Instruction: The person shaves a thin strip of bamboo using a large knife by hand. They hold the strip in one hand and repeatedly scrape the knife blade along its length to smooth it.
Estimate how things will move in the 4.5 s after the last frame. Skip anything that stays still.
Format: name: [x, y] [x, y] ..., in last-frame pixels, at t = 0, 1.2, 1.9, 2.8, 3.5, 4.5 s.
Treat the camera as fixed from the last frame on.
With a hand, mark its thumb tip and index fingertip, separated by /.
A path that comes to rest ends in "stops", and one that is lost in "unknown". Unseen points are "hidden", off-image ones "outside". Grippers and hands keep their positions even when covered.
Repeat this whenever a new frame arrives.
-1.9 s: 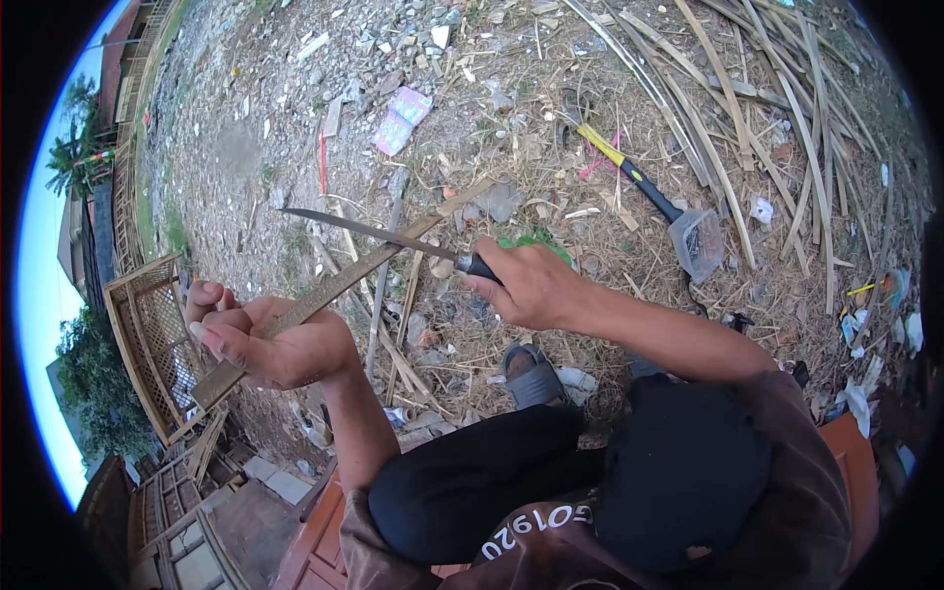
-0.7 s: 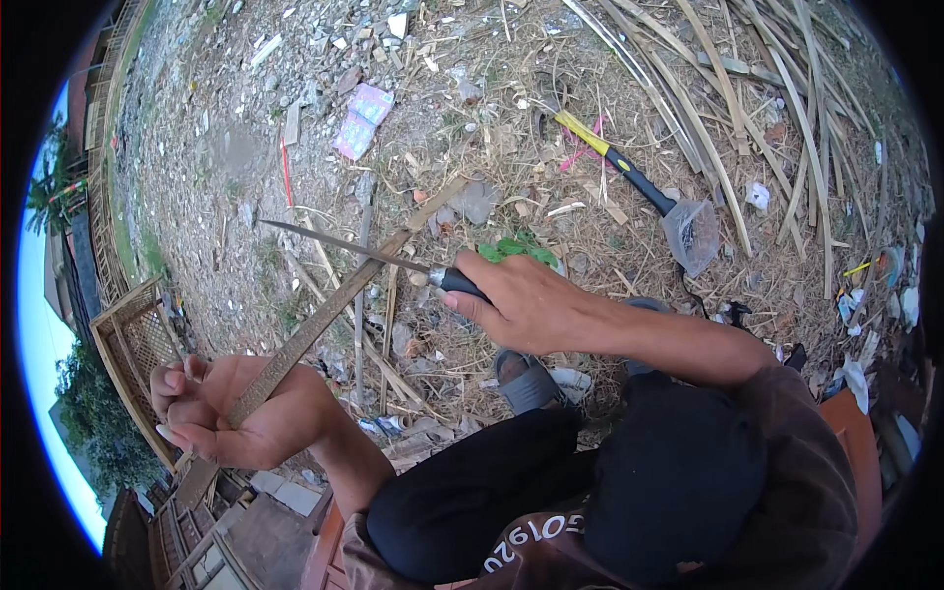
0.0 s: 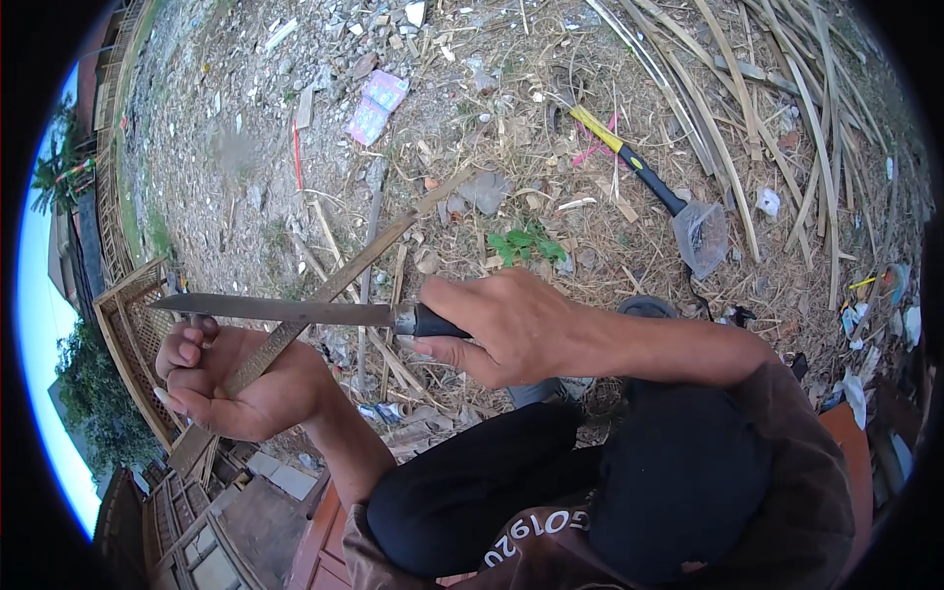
thin bamboo strip: [310, 307] [312, 295] [298, 292] [291, 282] [295, 278] [299, 274]
large knife with black handle: [336, 314] [352, 269] [472, 214] [458, 198] [466, 179] [420, 214]
left hand: [166, 404]/[212, 380] [163, 376]/[218, 376] [137, 342]/[192, 354] [133, 318]/[189, 331] [129, 318]/[186, 334] [126, 314]/[179, 336]
right hand: [425, 341]/[447, 313] [422, 301]/[449, 278] [494, 241]/[520, 245] [504, 227]/[527, 221] [494, 215]/[512, 240] [490, 254]/[507, 251]

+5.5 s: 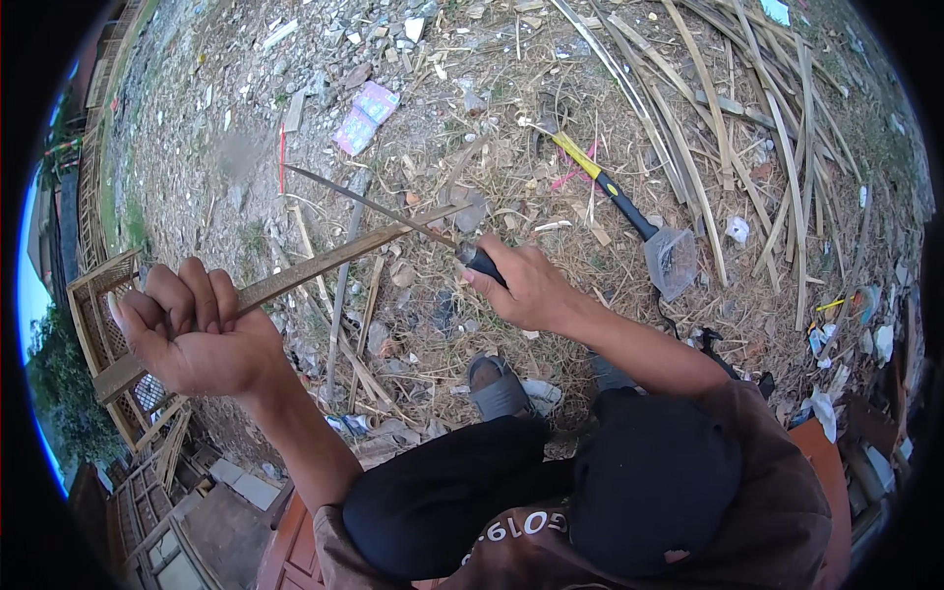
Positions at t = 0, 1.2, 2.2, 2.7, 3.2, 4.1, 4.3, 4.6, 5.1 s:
thin bamboo strip: [295, 276] [286, 279] [251, 299] [296, 317] [304, 328] [304, 305] [294, 303] [295, 285] [298, 283]
large knife with black handle: [413, 226] [480, 216] [519, 202] [348, 290] [446, 221] [438, 229] [395, 244] [428, 218] [429, 229]
left hand: [116, 304]/[166, 333] [121, 302]/[171, 333] [114, 348]/[159, 317] [132, 405]/[198, 375] [138, 421]/[209, 384] [127, 387]/[183, 363] [129, 397]/[188, 376] [114, 377]/[179, 355] [116, 368]/[176, 351]
right hand: [471, 272]/[486, 264] [514, 254]/[530, 251] [542, 254]/[549, 266] [420, 322]/[434, 298] [463, 264]/[482, 261] [475, 263]/[493, 260] [447, 290]/[465, 281] [470, 266]/[488, 262] [476, 278]/[491, 270]

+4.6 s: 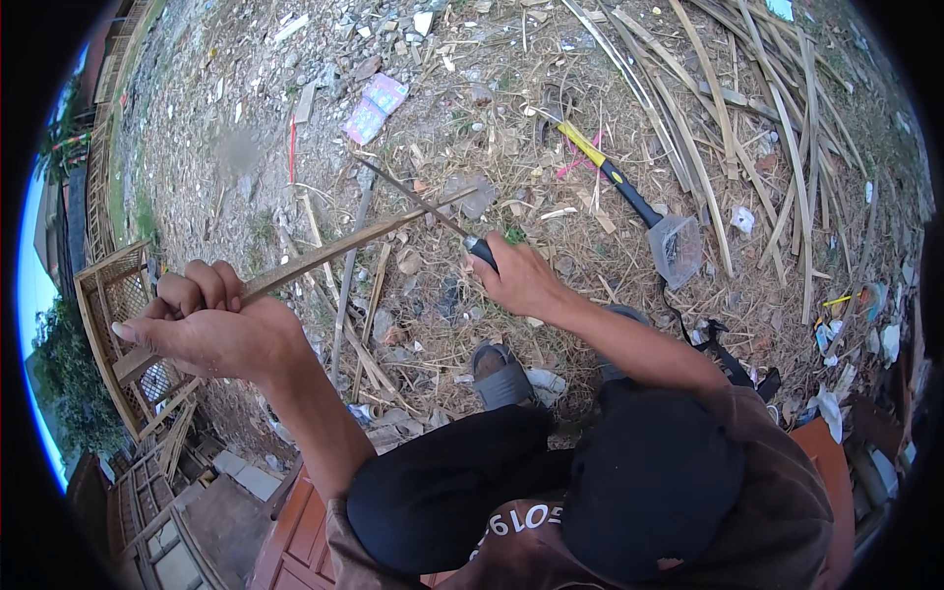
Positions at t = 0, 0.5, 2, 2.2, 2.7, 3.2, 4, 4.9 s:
thin bamboo strip: [302, 264] [306, 263] [292, 266] [293, 267] [293, 270] [270, 273] [353, 152] [259, 213]
large knife with black handle: [435, 212] [436, 223] [482, 216] [462, 216] [477, 209] [508, 179] [284, 6] [402, 177]
left hand: [122, 341]/[187, 327] [124, 334]/[185, 322] [129, 327]/[185, 315] [128, 326]/[184, 315] [128, 323]/[188, 323] [114, 384]/[148, 367] [282, 268]/[272, 230] [212, 208]/[208, 188]
right hand: [475, 259]/[493, 256] [481, 270]/[496, 263] [509, 267]/[525, 261] [510, 267]/[526, 260] [517, 264]/[530, 254] [529, 240]/[525, 236] [327, 116]/[382, 109] [453, 247]/[463, 214]

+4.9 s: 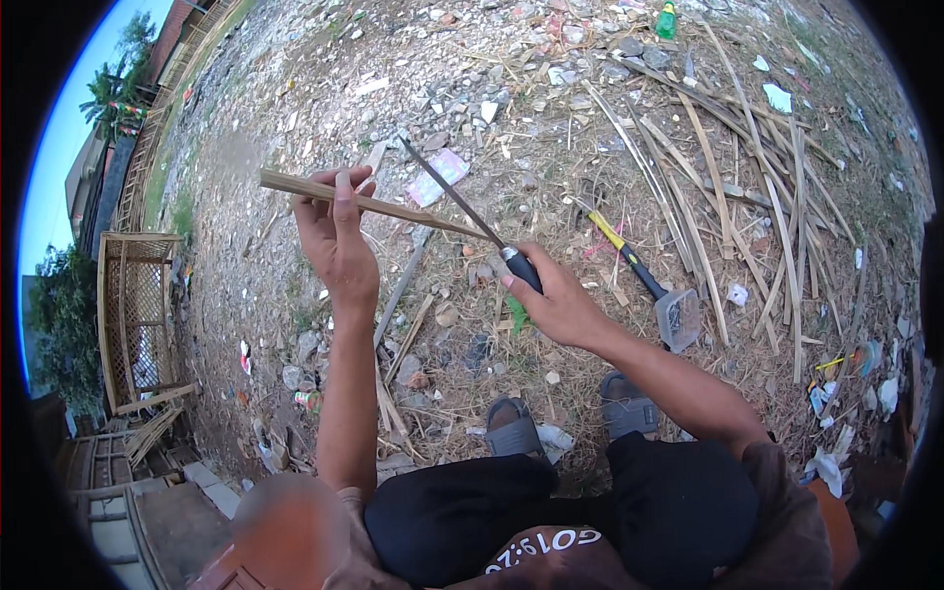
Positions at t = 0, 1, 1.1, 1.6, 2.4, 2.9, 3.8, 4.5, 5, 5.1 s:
thin bamboo strip: [376, 205] [377, 266] [373, 261] [384, 269] [391, 270] [395, 263] [387, 266] [382, 273] [380, 281] [382, 281]
large knife with black handle: [476, 218] [429, 263] [403, 265] [464, 264] [447, 261] [418, 269] [462, 266] [513, 274] [455, 276] [418, 277]
left hand: [343, 186]/[338, 172] [219, 297]/[298, 278] [218, 302]/[296, 281] [213, 309]/[295, 279] [224, 328]/[301, 293] [225, 314]/[295, 280] [216, 326]/[290, 292] [211, 318]/[274, 296] [202, 351]/[271, 322] [203, 356]/[273, 327]
right hand: [508, 277]/[515, 257] [457, 325]/[471, 308] [455, 320]/[473, 305] [492, 307]/[505, 296] [478, 312]/[489, 301] [459, 324]/[473, 314] [505, 306]/[516, 304] [548, 306]/[558, 305] [499, 312]/[514, 311] [475, 315]/[492, 313]

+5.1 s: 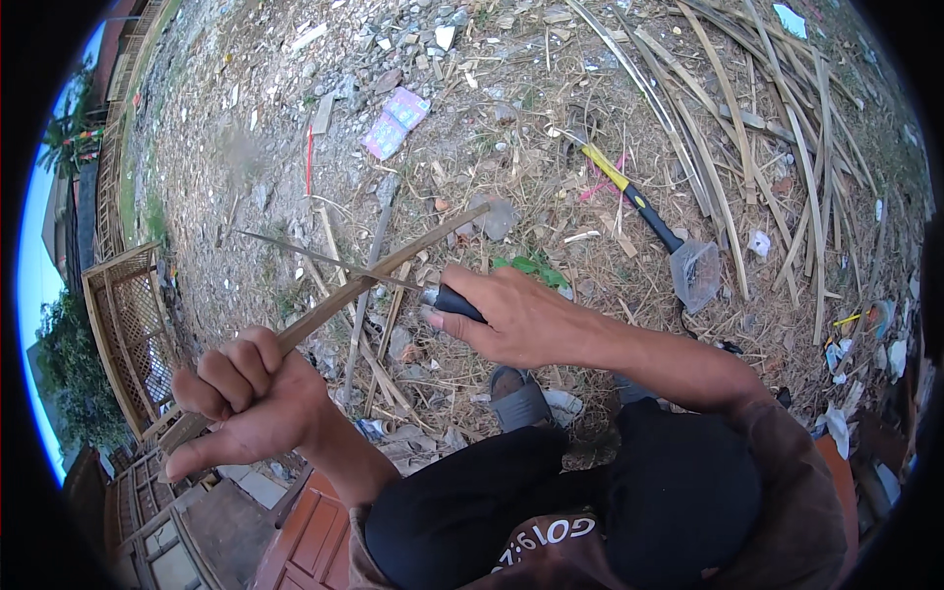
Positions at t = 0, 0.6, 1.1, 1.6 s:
thin bamboo strip: [325, 310] [328, 319] [328, 311] [271, 318]
large knife with black handle: [376, 274] [425, 241] [501, 243] [555, 198]
left hand: [169, 476]/[220, 410] [178, 494]/[231, 423] [169, 480]/[220, 409] [159, 497]/[190, 428]
right hand: [452, 311]/[474, 299] [492, 272]/[508, 266] [539, 266]/[552, 262] [570, 212]/[585, 205]

